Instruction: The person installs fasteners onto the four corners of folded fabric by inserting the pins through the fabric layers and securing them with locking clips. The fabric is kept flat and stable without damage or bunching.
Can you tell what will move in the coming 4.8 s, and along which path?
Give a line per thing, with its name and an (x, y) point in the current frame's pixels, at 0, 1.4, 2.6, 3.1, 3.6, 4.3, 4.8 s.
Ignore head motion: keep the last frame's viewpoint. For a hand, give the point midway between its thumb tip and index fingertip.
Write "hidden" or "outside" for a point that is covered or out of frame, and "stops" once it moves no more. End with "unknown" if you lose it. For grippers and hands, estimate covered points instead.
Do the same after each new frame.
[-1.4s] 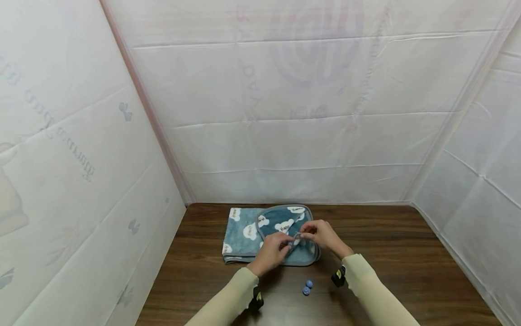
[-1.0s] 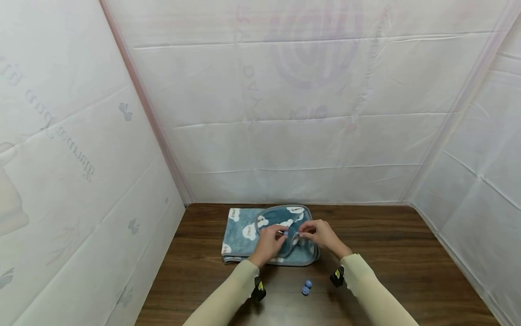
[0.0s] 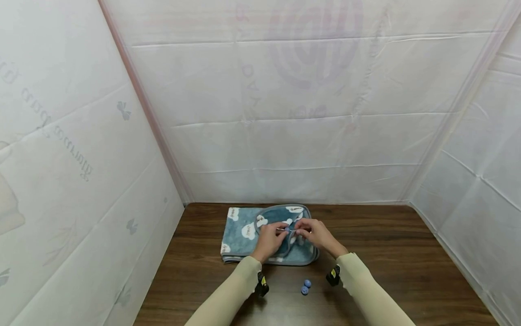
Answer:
left hand: (283, 229) (283, 230) (286, 244) (276, 232) (264, 225) (259, 228) (259, 231)
right hand: (290, 233) (288, 233) (289, 232) (307, 228) (320, 236) (326, 245) (324, 245)

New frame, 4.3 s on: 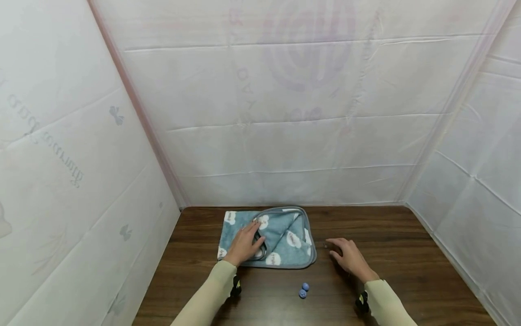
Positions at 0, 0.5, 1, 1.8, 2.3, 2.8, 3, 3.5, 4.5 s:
left hand: (256, 231) (256, 234) (256, 236) (256, 236) (256, 236) (270, 234) (282, 238) (297, 252) (302, 260)
right hand: (323, 247) (321, 247) (320, 249) (320, 248) (321, 249) (323, 248) (325, 249) (329, 250) (333, 253)

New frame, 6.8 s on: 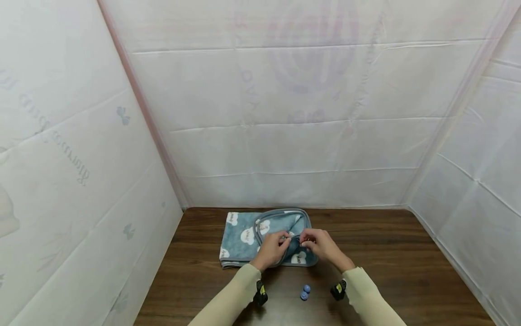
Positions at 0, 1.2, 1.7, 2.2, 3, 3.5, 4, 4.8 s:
blue round fastener cap: (304, 295) (304, 295) (304, 295) (304, 295) (304, 295) (302, 291) (302, 289) (290, 263)
left hand: (285, 240) (287, 242) (288, 244) (292, 252) (306, 297) (304, 296) (304, 292) (290, 260)

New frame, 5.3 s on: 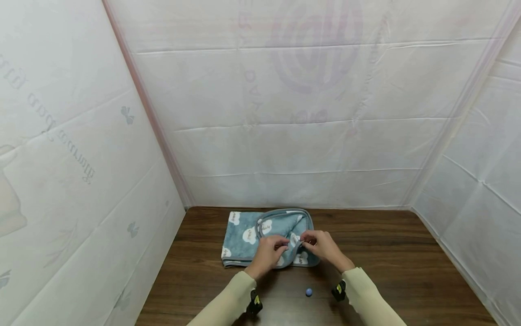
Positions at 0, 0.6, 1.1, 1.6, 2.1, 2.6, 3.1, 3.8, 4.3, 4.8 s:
blue round fastener cap: (286, 247) (283, 241) (283, 238) stops

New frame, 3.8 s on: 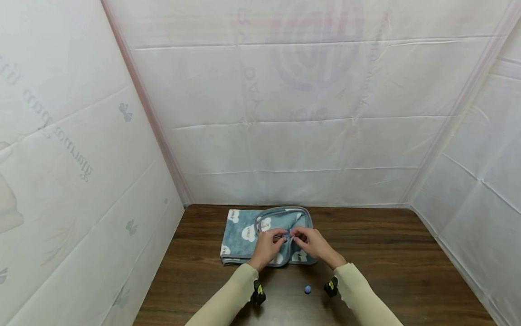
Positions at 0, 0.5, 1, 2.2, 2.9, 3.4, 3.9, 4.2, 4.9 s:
left hand: (281, 236) (281, 236) (281, 236) (281, 237) (281, 236) (280, 237) (282, 238) (284, 236) (287, 250)

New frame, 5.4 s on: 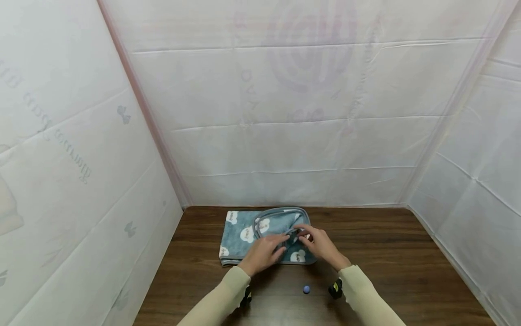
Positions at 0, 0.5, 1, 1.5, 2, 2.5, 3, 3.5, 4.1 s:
small fastener pin: hidden hidden hidden (350, 274) (350, 274) (350, 273) (354, 271) (357, 269) (359, 268)
left hand: (281, 243) (264, 230) (256, 230) (255, 235) (255, 236) (255, 236) (256, 235) (287, 240) (301, 255)
right hand: (291, 234) (313, 242) (333, 255) (345, 267) (345, 270) (345, 272) (351, 271) stops

